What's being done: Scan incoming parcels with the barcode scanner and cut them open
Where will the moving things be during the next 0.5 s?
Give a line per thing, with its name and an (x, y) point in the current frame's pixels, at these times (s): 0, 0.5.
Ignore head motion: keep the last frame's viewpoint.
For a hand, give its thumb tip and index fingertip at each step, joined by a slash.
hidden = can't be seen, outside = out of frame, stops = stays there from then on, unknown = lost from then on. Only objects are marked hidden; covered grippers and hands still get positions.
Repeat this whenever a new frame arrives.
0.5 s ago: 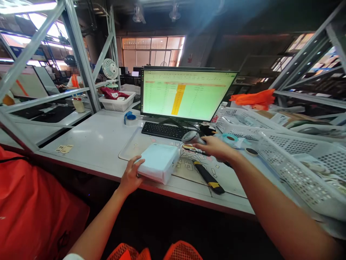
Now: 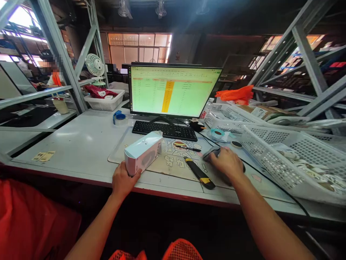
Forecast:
gray handheld barcode scanner: (215, 158) (220, 164)
right hand: (208, 153)/(214, 150) (175, 139)/(175, 135)

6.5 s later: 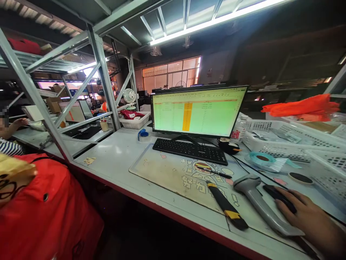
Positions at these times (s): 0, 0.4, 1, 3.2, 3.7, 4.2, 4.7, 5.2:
gray handheld barcode scanner: (261, 201) (261, 201) (261, 201) (257, 193) (256, 195) (255, 197) (253, 200) (253, 200)
black and yellow utility knife: (226, 206) (226, 206) (226, 206) (226, 206) (226, 206) (226, 206) (221, 196) (238, 180)
yellow padded mailer printed 'beauty': hidden (148, 172) (161, 209) (140, 182) (141, 182) (136, 172) (129, 157) (141, 175)
black computer mouse: (279, 197) (280, 197) (278, 199) (285, 203) stops
right hand: (275, 198)/(270, 185) (274, 197)/(274, 186) (272, 197)/(278, 188) (252, 194)/(263, 195) (209, 162)/(210, 156) (201, 160)/(203, 154) (219, 197)/(222, 188) (233, 179)/(231, 171)

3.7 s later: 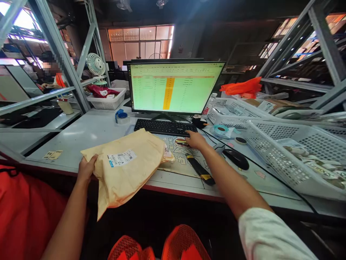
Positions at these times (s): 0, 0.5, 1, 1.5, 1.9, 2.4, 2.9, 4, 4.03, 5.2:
black and yellow utility knife: (200, 170) (200, 170) (196, 163) (213, 150) (161, 152) (150, 160) (206, 151) (192, 163) (191, 163) (201, 171)
yellow padded mailer printed 'beauty': (126, 166) (122, 159) (113, 146) (129, 162) (128, 160) (130, 165) (135, 171) (131, 173) stops
right hand: (188, 137)/(187, 131) (180, 136)/(181, 130) (196, 164)/(197, 157) (210, 150)/(207, 142) (159, 154)/(154, 147) (149, 164)/(143, 158) (202, 154)/(201, 147) (190, 163)/(188, 158) (188, 163)/(186, 158) (138, 174)/(140, 178)

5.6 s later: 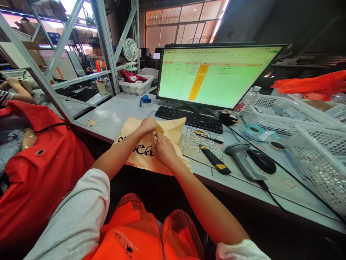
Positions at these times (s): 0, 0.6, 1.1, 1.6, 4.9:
gray handheld barcode scanner: (243, 160) (243, 160) (243, 160) hidden (242, 152)
yellow padded mailer printed 'beauty': (153, 144) (148, 139) (140, 135) (141, 161) (151, 143)
white plastic packet with barcode label: hidden hidden (135, 147) (138, 158) (160, 128)
left hand: (154, 124)/(155, 125) (151, 126)/(150, 128) (135, 94)/(133, 103) (156, 111)/(151, 115) (133, 134)/(121, 125)
right hand: (154, 145)/(155, 139) (146, 150)/(146, 150) (128, 162)/(133, 166) (157, 186)/(165, 194) (236, 153)/(247, 157)

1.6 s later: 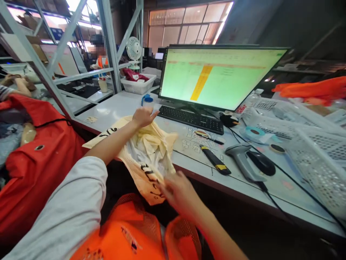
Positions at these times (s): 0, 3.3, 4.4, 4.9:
gray handheld barcode scanner: hidden (243, 151) (203, 137) (197, 135)
yellow padded mailer printed 'beauty': (142, 157) (152, 140) stops
white plastic packet with barcode label: (139, 154) (162, 124) stops
left hand: (159, 108)/(153, 111) (134, 130)/(123, 120) (183, 179)/(186, 156) (163, 146)/(168, 140)
right hand: (158, 182)/(165, 190) (237, 153)/(247, 157) (201, 146)/(204, 143) unknown

